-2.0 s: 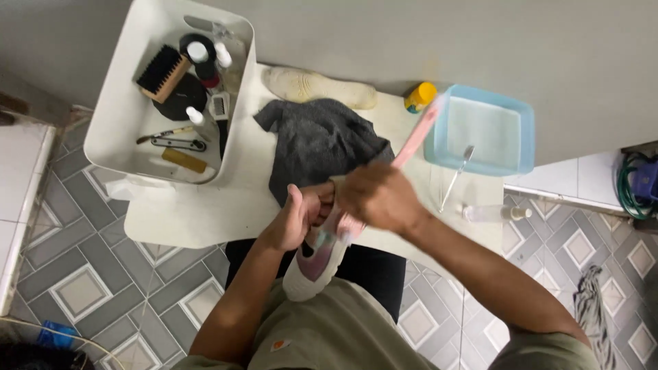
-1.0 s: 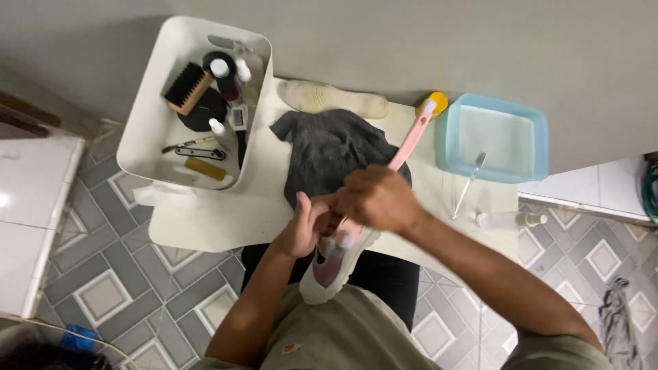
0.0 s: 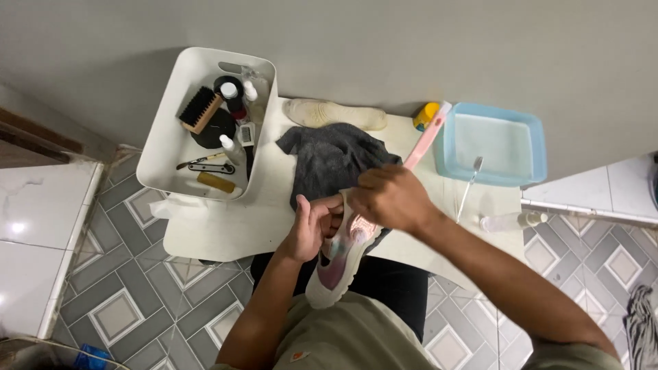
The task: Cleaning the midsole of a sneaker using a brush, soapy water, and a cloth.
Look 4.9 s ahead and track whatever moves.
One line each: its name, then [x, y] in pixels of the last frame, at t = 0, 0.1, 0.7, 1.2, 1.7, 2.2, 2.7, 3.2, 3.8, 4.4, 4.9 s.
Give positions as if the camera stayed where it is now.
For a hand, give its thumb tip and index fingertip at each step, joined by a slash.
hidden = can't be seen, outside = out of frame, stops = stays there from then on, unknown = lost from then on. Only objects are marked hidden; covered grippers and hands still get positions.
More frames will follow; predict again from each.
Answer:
pink and white sneaker: [341, 253] [350, 245] [337, 252] [349, 241] [349, 237] [349, 237] [348, 237] [352, 238] [349, 238] [351, 241] [344, 238]
pink long-handled brush: [405, 169] [442, 142] [405, 176] [559, 131] [533, 159] [515, 155] [556, 153] [563, 202] [565, 195] [489, 174] [426, 167]
left hand: [299, 193]/[351, 217] [289, 189]/[366, 204] [297, 182]/[357, 219] [303, 185]/[358, 183] [318, 173]/[353, 173] [320, 173]/[357, 175] [317, 172]/[361, 176] [319, 176]/[365, 182] [318, 181]/[366, 184] [327, 179]/[371, 192] [335, 172]/[354, 206]
right hand: [350, 200]/[372, 206] [390, 156]/[407, 168] [358, 206]/[365, 211] [497, 113]/[514, 129] [497, 151]/[493, 149] [480, 148]/[483, 149] [533, 140]/[534, 133] [549, 189]/[550, 179] [551, 187]/[550, 182] [458, 166]/[459, 177] [382, 173]/[399, 189]

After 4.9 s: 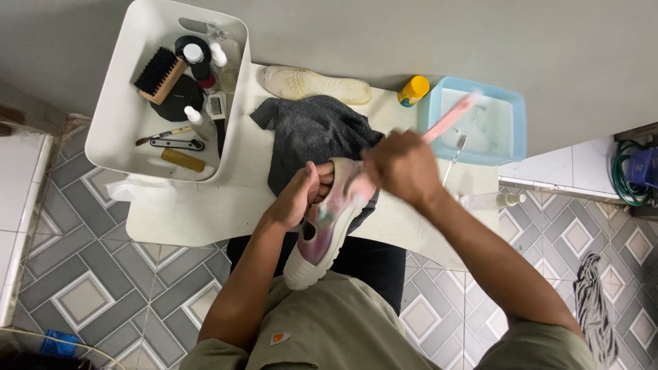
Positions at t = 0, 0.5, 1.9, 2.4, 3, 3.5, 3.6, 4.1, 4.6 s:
pink and white sneaker: [329, 222] [328, 221] [322, 235] [317, 232] [320, 224] [320, 221] [320, 221] [320, 219] [325, 227]
pink long-handled brush: [414, 145] [411, 138] [375, 155] [387, 161] [411, 134] [396, 139] [403, 135] [399, 127] [406, 124]
left hand: [319, 151]/[339, 188] [308, 169]/[331, 184] [293, 159]/[347, 175] [300, 162]/[349, 184] [294, 148]/[343, 175] [296, 149]/[342, 165] [294, 149]/[340, 162] [292, 143]/[342, 160] [289, 151]/[345, 180]
right hand: [368, 151]/[385, 168] [369, 146]/[385, 152] [338, 165]/[347, 168] [349, 175]/[363, 190] [370, 140]/[389, 157] [359, 150]/[372, 156] [363, 147]/[376, 150] [363, 139]/[378, 150] [371, 128]/[384, 145]

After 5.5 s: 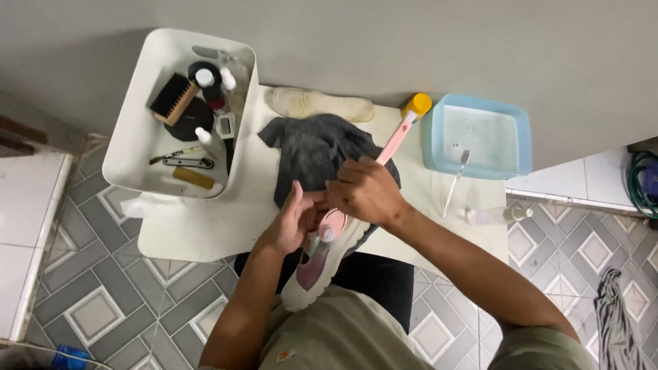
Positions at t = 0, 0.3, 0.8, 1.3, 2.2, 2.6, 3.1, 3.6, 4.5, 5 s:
pink and white sneaker: [322, 255] [321, 249] [321, 248] [320, 243] [330, 236] [324, 246] [322, 250] [322, 252] [329, 235] [329, 234]
pink long-handled brush: [374, 171] [376, 162] [386, 164] [395, 170] [410, 141] [374, 161] [371, 165] [365, 169] [414, 136] [409, 137]
left hand: [299, 164]/[329, 223] [295, 179]/[346, 202] [306, 166]/[320, 225] [299, 170]/[344, 201] [293, 164]/[346, 181] [299, 174]/[345, 187] [307, 172]/[328, 209] [295, 174]/[323, 207] [286, 163]/[341, 184] [286, 159]/[338, 182]
right hand: [329, 189]/[346, 198] [334, 175]/[345, 179] [351, 183]/[353, 182] [350, 187]/[370, 200] [365, 146]/[384, 163] [331, 173]/[347, 183] [321, 185]/[340, 193] [319, 192]/[337, 198] [366, 142]/[384, 159] [360, 145]/[380, 154]

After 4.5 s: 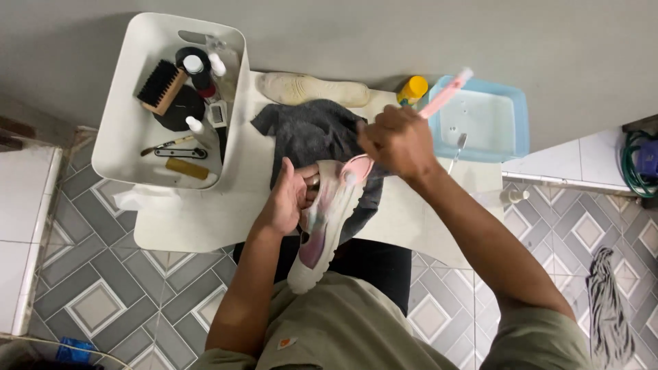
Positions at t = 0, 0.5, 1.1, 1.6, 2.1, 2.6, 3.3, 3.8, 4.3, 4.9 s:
pink and white sneaker: [326, 225] [326, 224] [323, 231] [320, 237] [324, 236] [328, 228] [322, 217] [322, 218] [315, 216] [315, 213]
pink long-handled brush: [409, 123] [404, 124] [383, 141] [387, 136] [392, 134] [421, 106] [435, 195] [471, 173] [467, 178] [467, 178]
left hand: [280, 154]/[337, 174] [280, 150]/[334, 172] [291, 160]/[334, 175] [303, 157]/[329, 203] [299, 165]/[341, 192] [289, 165]/[343, 179] [283, 145]/[330, 158] [285, 148]/[329, 158] [270, 152]/[320, 157] [266, 155]/[316, 156]
right hand: [361, 131]/[379, 147] [355, 133]/[375, 143] [341, 156]/[355, 162] [349, 154]/[370, 160] [350, 154]/[372, 160] [375, 102]/[392, 123] [433, 182]/[429, 168] [477, 165]/[487, 159] [457, 184]/[477, 162] [431, 248]/[442, 256]

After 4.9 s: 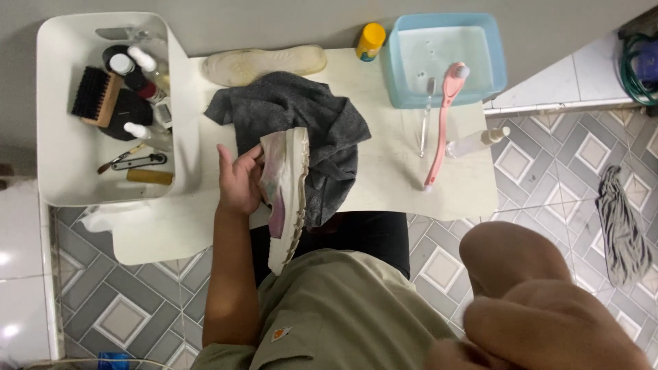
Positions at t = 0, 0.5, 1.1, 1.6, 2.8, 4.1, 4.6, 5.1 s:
pink and white sneaker: [287, 195] [282, 195] [305, 189] [295, 196] [315, 192] [308, 199] stops
dark gray cloth: [300, 121] [300, 121] [318, 123] [306, 119] [320, 118] [331, 145] [326, 156] [328, 148]
left hand: [218, 147]/[276, 136] [203, 154]/[272, 138] [261, 138]/[293, 128] [276, 131]/[296, 122] [287, 96]/[273, 91] [327, 134]/[313, 145] [312, 134]/[331, 138] [321, 109]/[305, 135]
right hand: [391, 213]/[405, 218] [342, 176]/[354, 154] [352, 195]/[358, 179] [294, 149]/[304, 132] [330, 198]/[344, 176] [318, 196]/[330, 172] stops

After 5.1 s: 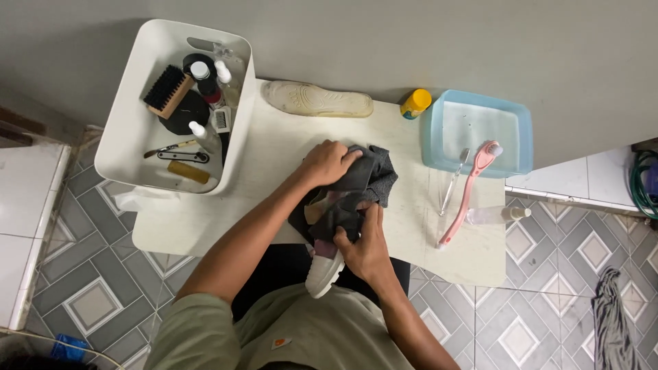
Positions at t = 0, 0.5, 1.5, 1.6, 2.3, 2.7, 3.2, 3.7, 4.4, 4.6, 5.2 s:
pink and white sneaker: [329, 231] [328, 229] [328, 231] [327, 229] [335, 226] [336, 226] [338, 227] [339, 226] [340, 223] [340, 222] [350, 224]
dark gray cloth: [355, 187] [357, 183] [360, 179] [360, 179] [352, 166] [355, 169] [353, 170] [356, 169] [354, 170] [350, 173] [345, 163]
left hand: [361, 152]/[340, 171] [356, 171]/[340, 181] [348, 158]/[328, 174] [345, 153]/[326, 169] [309, 176]/[304, 162] [325, 172]/[319, 178] [341, 182]/[326, 189] [350, 169]/[330, 182] [348, 158]/[340, 190] [340, 168]/[335, 192] [336, 175]/[341, 146]
right hand: [340, 230]/[356, 208] [338, 230]/[355, 207] [337, 232]/[353, 210] [335, 232]/[351, 209] [348, 234]/[365, 214] [350, 233]/[366, 213] [351, 232]/[365, 211] [353, 230]/[367, 210] [353, 228]/[367, 207] [355, 227]/[367, 205] [373, 235]/[376, 212]

